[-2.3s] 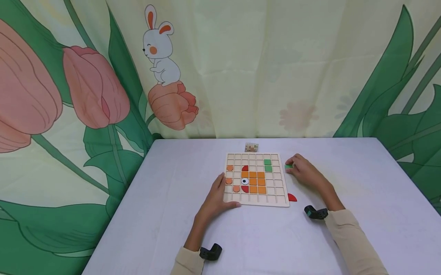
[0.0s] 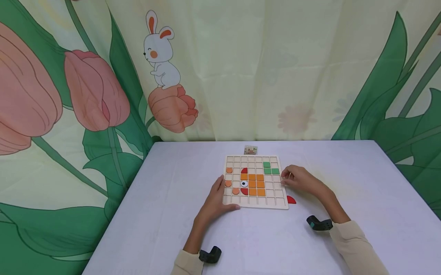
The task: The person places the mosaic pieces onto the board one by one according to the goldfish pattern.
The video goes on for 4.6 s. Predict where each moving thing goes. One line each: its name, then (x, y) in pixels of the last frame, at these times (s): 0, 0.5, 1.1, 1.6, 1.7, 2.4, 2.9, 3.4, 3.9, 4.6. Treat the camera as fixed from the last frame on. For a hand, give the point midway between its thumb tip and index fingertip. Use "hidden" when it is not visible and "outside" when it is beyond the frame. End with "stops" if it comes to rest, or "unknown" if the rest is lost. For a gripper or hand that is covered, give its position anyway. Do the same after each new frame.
red quarter-circle tile: (291, 200) (289, 199) (290, 191) (292, 184) (293, 185) (292, 184) (293, 184) (287, 185) (272, 190) (270, 192)
right hand: (285, 181) (292, 198) (291, 193) (294, 185) (296, 186) (294, 184) (293, 186) (286, 188) (271, 194) (272, 194)

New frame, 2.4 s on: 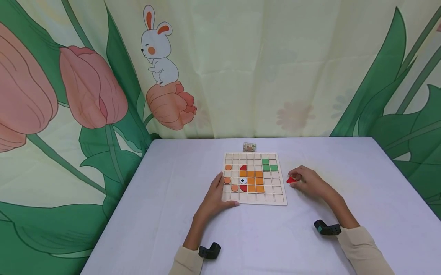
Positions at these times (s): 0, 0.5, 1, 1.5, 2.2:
red quarter-circle tile: (291, 180) (291, 180) (285, 182) (271, 187) (269, 189)
right hand: (293, 181) (292, 183) (285, 185) (270, 191) (271, 191)

